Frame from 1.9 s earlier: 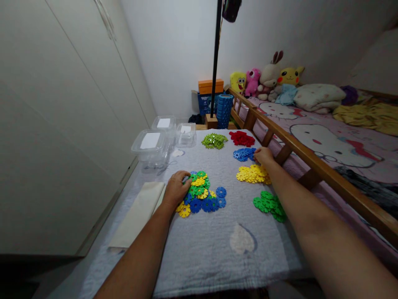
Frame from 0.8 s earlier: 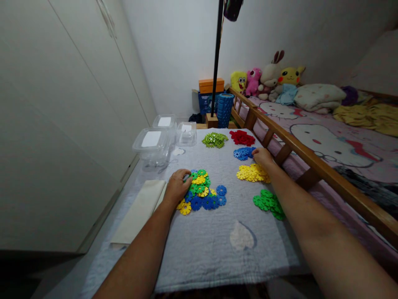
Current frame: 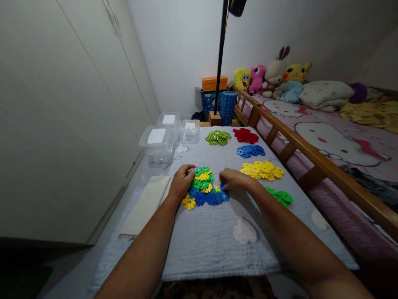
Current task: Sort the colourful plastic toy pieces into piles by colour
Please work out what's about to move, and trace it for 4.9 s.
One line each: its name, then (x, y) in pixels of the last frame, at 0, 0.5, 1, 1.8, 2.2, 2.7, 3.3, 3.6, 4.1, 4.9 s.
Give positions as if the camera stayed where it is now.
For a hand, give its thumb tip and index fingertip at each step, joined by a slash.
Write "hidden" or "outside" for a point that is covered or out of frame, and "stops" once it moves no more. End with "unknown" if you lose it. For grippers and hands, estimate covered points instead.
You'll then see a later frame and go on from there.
blue plastic snowflake disc: (224, 186) (225, 188) (250, 147) hidden hidden hidden hidden hidden hidden hidden
blue plastic snowflake disc: (225, 197) (225, 197) (225, 197) (225, 197) (225, 197) (223, 192) (224, 187) (225, 186) stops
left hand: (194, 171)/(196, 167) (195, 173)/(196, 169) (195, 173)/(196, 169) (195, 173)/(196, 169) (193, 174)/(196, 170) (201, 209)/(198, 171) (209, 192)/(205, 171) (207, 187)/(204, 170) (200, 175)/(201, 169) (199, 174)/(200, 170)
right hand: (225, 189)/(222, 184) (229, 194)/(224, 186) (251, 149)/(251, 147) (258, 148)/(254, 147) (220, 184)/(218, 182) (221, 199)/(218, 190) (223, 183)/(221, 182) (225, 186)/(221, 182) (225, 186)/(226, 185) (229, 183)/(224, 180)

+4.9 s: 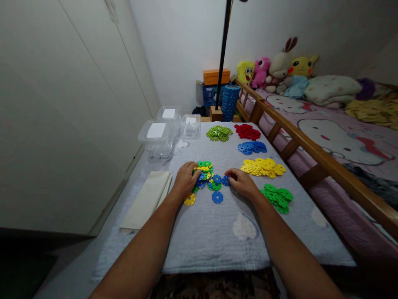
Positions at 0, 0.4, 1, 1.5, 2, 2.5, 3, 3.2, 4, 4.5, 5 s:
blue plastic snowflake disc: (226, 180) (229, 171) (256, 144) hidden hidden hidden hidden hidden hidden hidden hidden
blue plastic snowflake disc: (216, 179) (216, 179) (216, 179) (216, 179) (218, 179) (222, 178) (252, 146) (253, 146) hidden hidden hidden
right hand: (230, 180)/(224, 177) (234, 171)/(232, 169) (257, 145)/(260, 141) (256, 146)/(256, 142) (219, 183)/(217, 176) (223, 176)/(223, 175) (253, 147)/(256, 144) (252, 146)/(255, 143) (254, 146)/(255, 144) (218, 188)/(217, 183) (221, 184)/(220, 180)

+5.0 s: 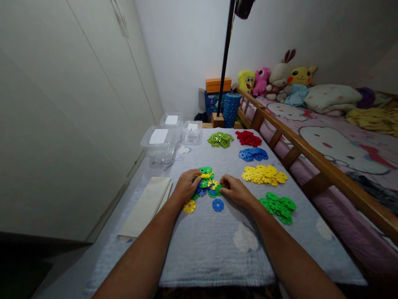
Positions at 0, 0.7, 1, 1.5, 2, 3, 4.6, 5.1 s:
green plastic snowflake disc: (219, 189) (254, 170) (263, 172) (281, 197) hidden hidden hidden hidden
left hand: (200, 177)/(203, 175) (201, 179)/(203, 175) (201, 179)/(203, 176) (201, 178)/(203, 175) (201, 179)/(203, 175) (201, 179)/(203, 175) (198, 177)/(202, 175) (193, 170)/(198, 170)
right hand: (221, 191)/(221, 187) (256, 168)/(255, 166) (266, 172)/(263, 170) (280, 196)/(278, 197) (268, 204)/(265, 193) (228, 209)/(224, 199) unknown

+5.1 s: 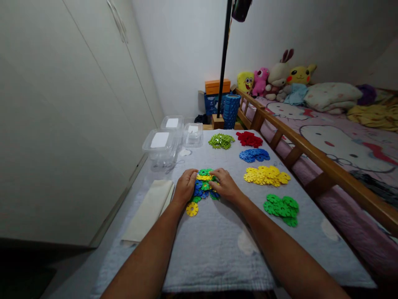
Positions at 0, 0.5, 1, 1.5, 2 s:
yellow plastic snowflake disc: (208, 178) (209, 179) (217, 174) (257, 168) (258, 174)
right hand: (211, 182)/(207, 176) (212, 182)/(207, 181) (222, 173)/(219, 176) (260, 165)/(257, 167) (259, 173)/(257, 175)

